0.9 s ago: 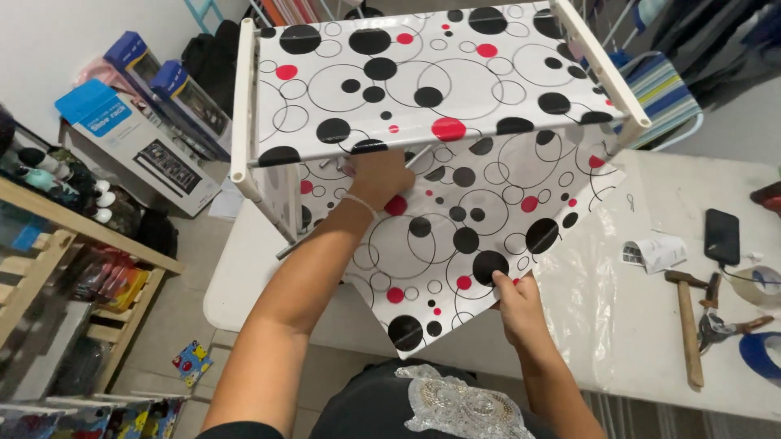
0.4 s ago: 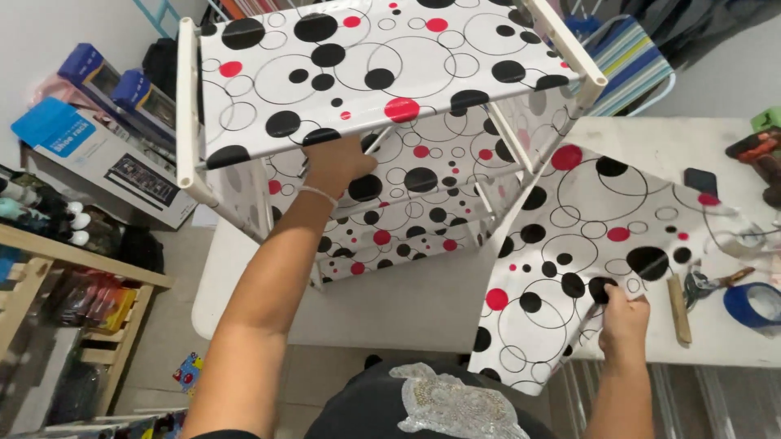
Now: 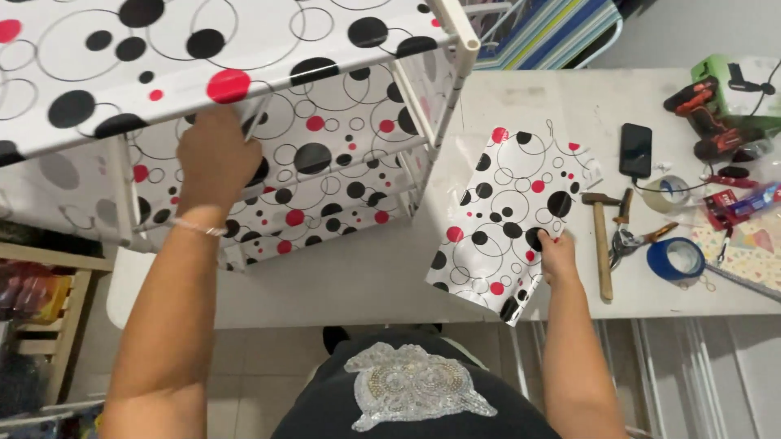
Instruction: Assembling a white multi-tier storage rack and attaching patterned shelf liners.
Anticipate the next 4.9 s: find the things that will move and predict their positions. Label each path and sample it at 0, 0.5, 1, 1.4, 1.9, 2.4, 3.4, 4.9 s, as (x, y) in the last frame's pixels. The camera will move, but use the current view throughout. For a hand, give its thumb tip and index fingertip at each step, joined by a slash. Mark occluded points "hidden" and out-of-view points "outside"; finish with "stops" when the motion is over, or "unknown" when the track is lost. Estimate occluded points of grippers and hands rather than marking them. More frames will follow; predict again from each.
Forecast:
large polka-dot shelf liner: (510, 222) (491, 234) (490, 208) (506, 197) stops
long metal rods: (238, 152) (343, 269) (438, 259) (458, 238) (458, 237) (468, 240) (466, 234) (435, 228)
small polka-dot panel with short rods: hidden (334, 264) (462, 231) (477, 223) (480, 242) (490, 237) (489, 228) (547, 250)
left hand: (246, 145)/(241, 143) (339, 319)/(325, 285) (442, 283)/(430, 258) (476, 233)/(477, 230) (476, 239)/(469, 236) (499, 233)/(467, 217) (493, 214)/(480, 216) (527, 218)/(498, 213)
right hand: (541, 231)/(542, 226) (522, 224)/(520, 225) (516, 203)/(519, 195) (507, 203)/(491, 205) (500, 203)/(488, 201) (505, 193)/(500, 192) (519, 199)/(494, 203) (558, 242)/(557, 240)

